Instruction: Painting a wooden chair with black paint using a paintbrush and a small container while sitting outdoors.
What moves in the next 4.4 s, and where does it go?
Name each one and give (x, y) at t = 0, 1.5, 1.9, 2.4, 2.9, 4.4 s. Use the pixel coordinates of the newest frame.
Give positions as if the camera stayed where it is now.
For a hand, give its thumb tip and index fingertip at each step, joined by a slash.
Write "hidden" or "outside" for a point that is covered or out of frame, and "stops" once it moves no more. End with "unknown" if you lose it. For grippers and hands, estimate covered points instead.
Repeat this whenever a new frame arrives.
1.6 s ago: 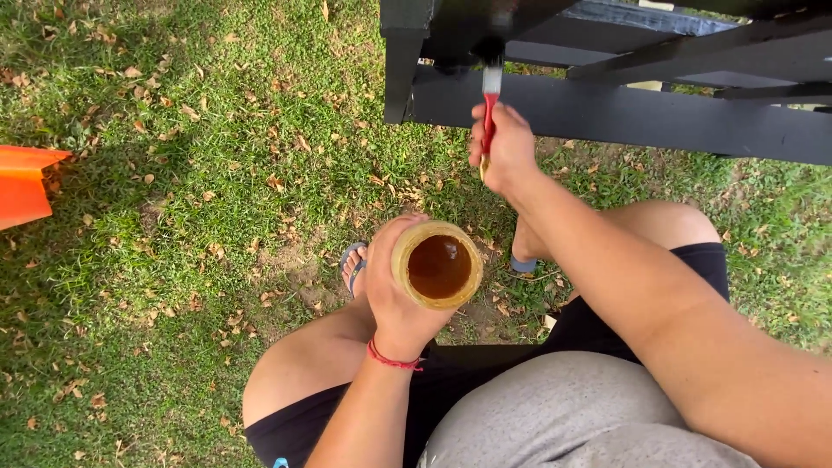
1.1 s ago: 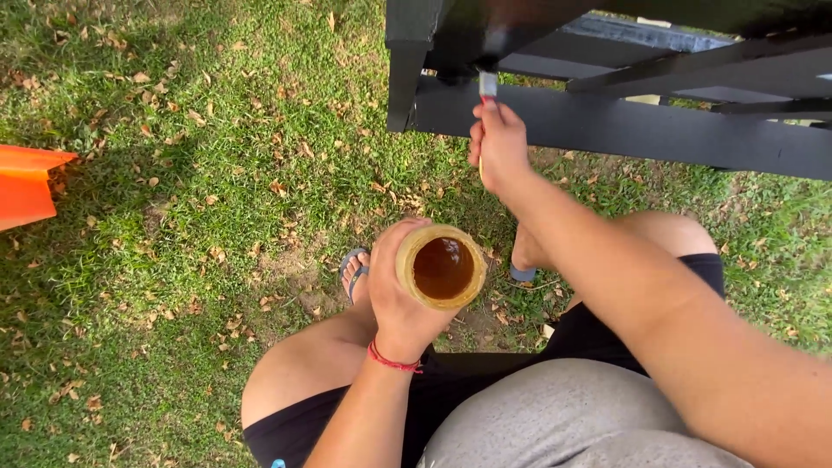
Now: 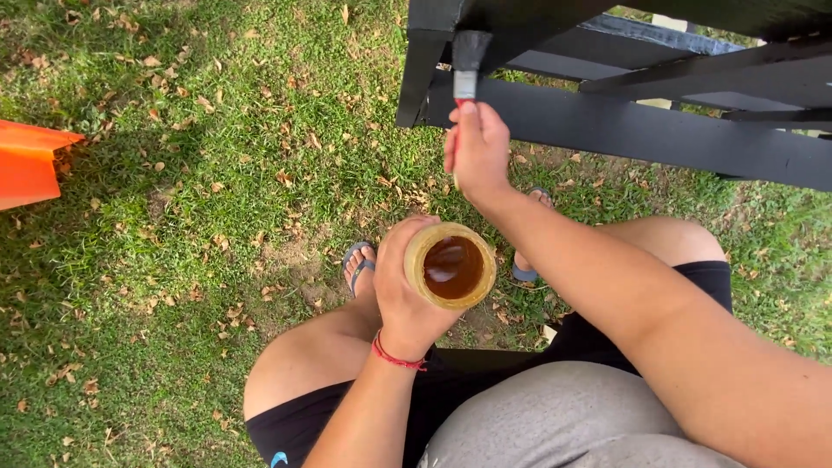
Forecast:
red-handled paintbrush: (463, 107) (468, 125) (458, 106) (479, 94) (477, 98) (486, 108)
right hand: (474, 105)/(454, 120) (470, 128)/(456, 133) (463, 108)/(447, 120) (487, 91)/(471, 100) (486, 99)/(469, 110) (491, 110)/(475, 120)

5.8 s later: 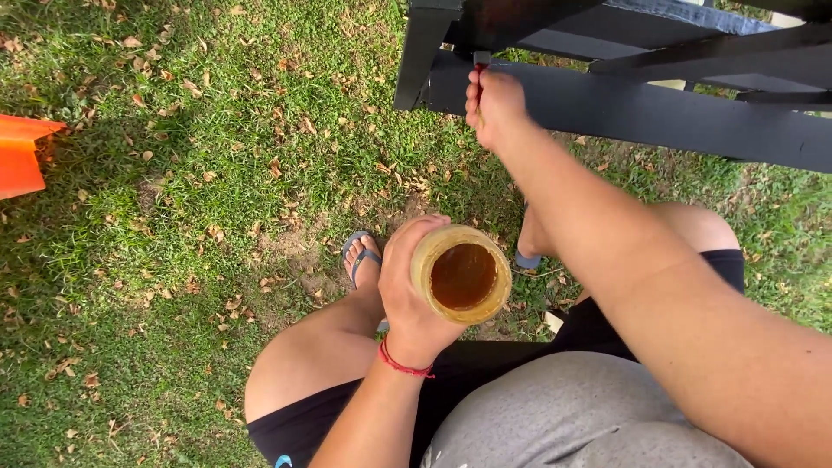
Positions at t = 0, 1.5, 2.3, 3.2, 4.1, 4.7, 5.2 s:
red-handled paintbrush: (480, 73) (473, 105) (456, 87) (465, 96) (465, 98) (500, 94) (528, 99)
small jar of brown liquid: (460, 273) (471, 282) (471, 288) (476, 289) (478, 295) (491, 291) (490, 288)
left hand: (496, 282)/(442, 227) (495, 289)/(437, 236) (487, 299)/(428, 245) (491, 298)/(434, 244) (493, 308)/(439, 249) (507, 304)/(454, 245) (501, 302)/(452, 243)
right hand: (481, 79)/(468, 79) (465, 114)/(467, 110) (456, 104)/(459, 98) (458, 113)/(465, 99) (462, 113)/(465, 98) (495, 107)/(497, 101) (533, 102)/(510, 106)

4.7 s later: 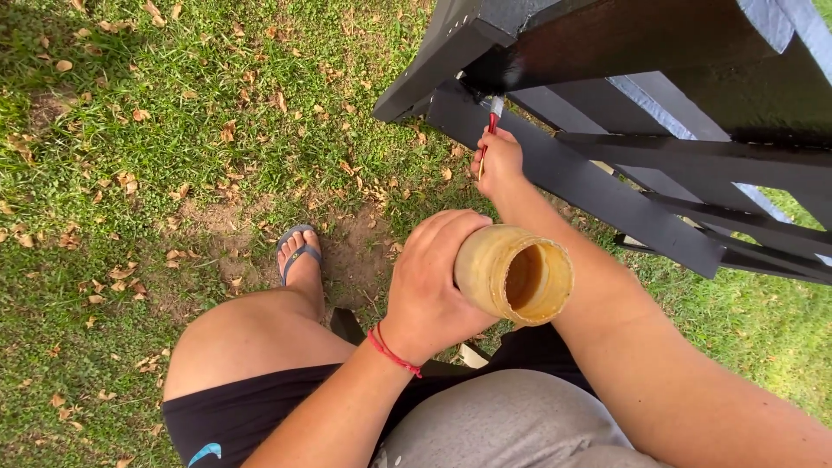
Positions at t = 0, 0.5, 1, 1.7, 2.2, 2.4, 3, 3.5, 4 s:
red-handled paintbrush: (493, 125) (535, 130) (475, 135) (481, 110) (467, 108) (485, 109) (624, 194) (645, 326) outside
small jar of brown liquid: (512, 273) (511, 270) (515, 274) (509, 270) (513, 275) (518, 275) (512, 263) (551, 287) (591, 410)
left hand: (519, 290)/(491, 222) (513, 287)/(489, 220) (515, 289)/(493, 223) (510, 284)/(486, 218) (517, 290)/(492, 222) (523, 292)/(498, 225) (522, 291)/(500, 226) (565, 319)/(558, 268) (608, 432)/(606, 380)
right hand: (486, 135)/(488, 131) (538, 134)/(518, 132) (486, 127)/(468, 138) (484, 109)/(468, 117) (475, 104)/(457, 115) (497, 104)/(475, 112) (635, 198)/(597, 198) (651, 337)/(650, 324) outside/(753, 466)

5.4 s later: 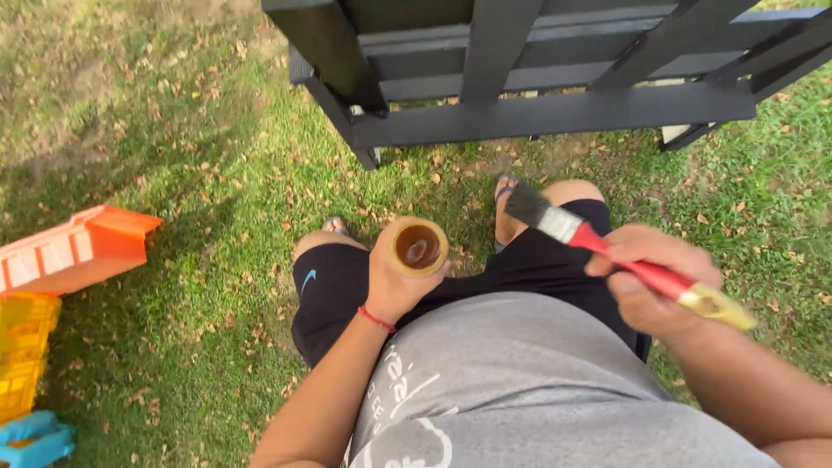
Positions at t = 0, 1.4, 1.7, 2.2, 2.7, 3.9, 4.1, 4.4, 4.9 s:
red-handled paintbrush: (608, 250) (406, 30) (387, 30) (394, 17) (386, 26) (392, 21) (396, 20) (393, 51) (500, 132)
small jar of brown liquid: (417, 247) (376, 198) (368, 178) (380, 175) (383, 176) (383, 176) (384, 177) (383, 179) (392, 192)
left hand: (453, 260)/(428, 228) (404, 203)/(374, 174) (396, 183)/(372, 158) (403, 182)/(381, 156) (408, 182)/(385, 158) (407, 183)/(385, 158) (407, 184)/(386, 159) (406, 186)/(383, 158) (410, 201)/(384, 170)
right hand: (617, 278)/(610, 253) (423, 31)/(418, 35) (402, 28)/(396, 32) (405, 16)/(403, 15) (400, 24)/(397, 24) (405, 25)/(407, 25) (410, 28)/(415, 25) (407, 53)/(410, 56) (509, 135)/(509, 126)

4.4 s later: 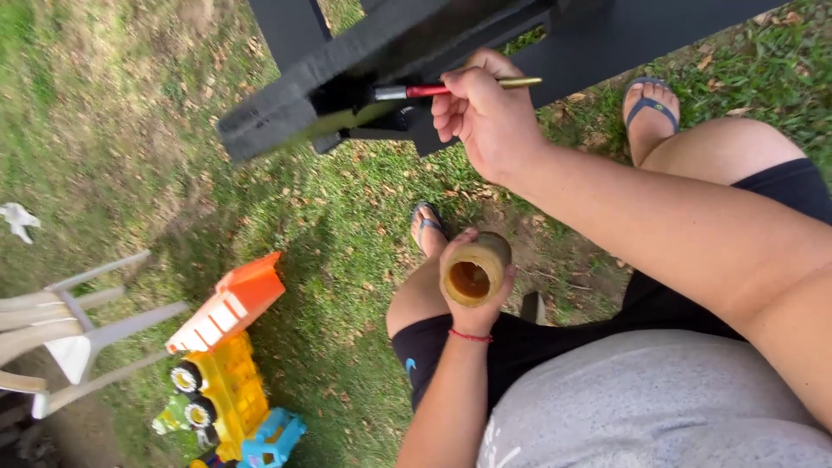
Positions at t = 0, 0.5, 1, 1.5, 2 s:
red-handled paintbrush: (429, 91) (670, 210) (559, 430) (499, 388) (508, 382)
small jar of brown liquid: (476, 269) (494, 290) (514, 307) (497, 320) (496, 308)
left hand: (509, 267)/(466, 239) (522, 296)/(474, 262) (538, 307)/(489, 277) (519, 322)/(473, 289) (521, 311)/(469, 279)
right hand: (449, 79)/(458, 88) (692, 219)/(688, 198) (536, 450)/(547, 406) (473, 402)/(498, 376) (488, 377)/(497, 365)

